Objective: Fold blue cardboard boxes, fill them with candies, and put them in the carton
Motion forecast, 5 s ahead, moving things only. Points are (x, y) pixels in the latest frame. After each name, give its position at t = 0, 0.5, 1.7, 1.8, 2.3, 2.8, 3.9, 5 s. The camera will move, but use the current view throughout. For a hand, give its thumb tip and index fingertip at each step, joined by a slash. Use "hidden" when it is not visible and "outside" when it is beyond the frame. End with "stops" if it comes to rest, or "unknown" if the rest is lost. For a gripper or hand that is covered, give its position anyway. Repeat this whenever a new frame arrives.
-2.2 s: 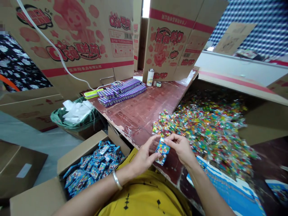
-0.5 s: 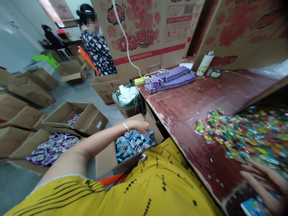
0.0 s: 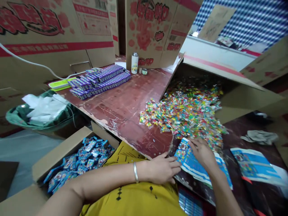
small blue candy box: (183, 150) (180, 146) (156, 140) (155, 139) (156, 141) (155, 145) (151, 149) (143, 134)
left hand: (178, 186)/(181, 173) (182, 162)/(178, 136) (158, 139)/(160, 135) (158, 139)/(159, 134) (155, 140)/(151, 127) (155, 145)/(157, 135) (151, 146)/(153, 134) (139, 140)/(144, 132)
right hand: (190, 142)/(187, 140) (184, 138)/(183, 140) (164, 139)/(163, 139) (162, 138)/(161, 136) (162, 138)/(164, 130) (161, 138)/(159, 138) (155, 138)/(155, 140) (153, 122)/(154, 123)

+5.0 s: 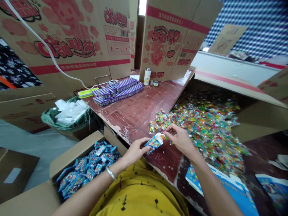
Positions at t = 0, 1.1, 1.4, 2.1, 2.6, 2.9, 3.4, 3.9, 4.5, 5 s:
small blue candy box: (154, 143) (162, 151) (163, 152) (161, 154) (159, 155) (158, 150) hidden hidden hidden hidden
small blue candy box: hidden hidden hidden hidden hidden hidden hidden (192, 168) (197, 165) (191, 160)
left hand: (151, 148)/(155, 141) (165, 155)/(162, 142) (164, 153)/(158, 140) (161, 156)/(162, 140) (161, 153)/(161, 142) (160, 151)/(158, 140) (80, 163)/(91, 154) (157, 165)/(163, 163) (194, 208)/(198, 191) (198, 180)/(190, 148)
right hand: (165, 132)/(166, 133) (166, 143)/(165, 146) (167, 141)/(168, 142) (166, 145)/(165, 146) (166, 151)/(163, 145) (156, 161)/(160, 140) unknown

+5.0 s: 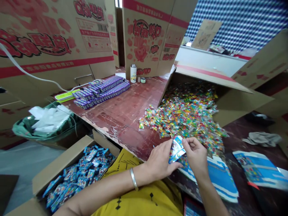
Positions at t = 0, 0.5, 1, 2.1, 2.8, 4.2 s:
small blue candy box: (177, 149) (162, 152) (158, 143) (151, 149) (151, 147) (152, 139)
left hand: (182, 166)/(175, 139) (165, 159)/(169, 151) (159, 144)/(157, 135) (152, 148)/(150, 138) (148, 144)/(143, 140) (153, 146)/(150, 130)
right hand: (183, 140)/(185, 143) (165, 159)/(166, 156) (162, 143)/(162, 138) (155, 139)/(156, 139) (164, 134)/(163, 132) (158, 135)/(157, 131)

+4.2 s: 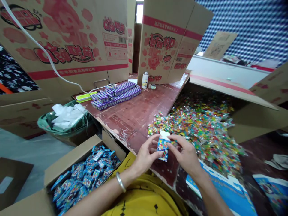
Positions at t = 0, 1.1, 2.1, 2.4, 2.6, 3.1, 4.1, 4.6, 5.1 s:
small blue candy box: (163, 147) (162, 154) hidden hidden hidden hidden hidden hidden hidden
small blue candy box: hidden hidden hidden (195, 171) (195, 171) (195, 169) (171, 159) (167, 153) (165, 161)
left hand: (165, 154)/(161, 137) (163, 157)/(163, 140) (90, 166)/(99, 159) (148, 166)/(156, 166) (187, 206)/(193, 200) (193, 212)/(197, 198) (175, 165)/(179, 163) (169, 157)/(166, 139) (167, 159)/(162, 146)
right hand: (170, 143)/(168, 139) (166, 143)/(167, 146) unknown

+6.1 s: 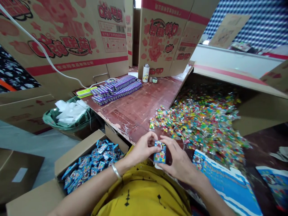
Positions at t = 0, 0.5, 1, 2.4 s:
small blue candy box: (160, 154) (140, 142) (142, 140) (157, 147)
left hand: (162, 150)/(158, 142) (138, 144)/(138, 142) (140, 143)/(141, 139) (158, 149)/(156, 136)
right hand: (161, 164)/(160, 141) (151, 127)/(152, 125) (157, 127)/(153, 126) (159, 140)/(161, 139)

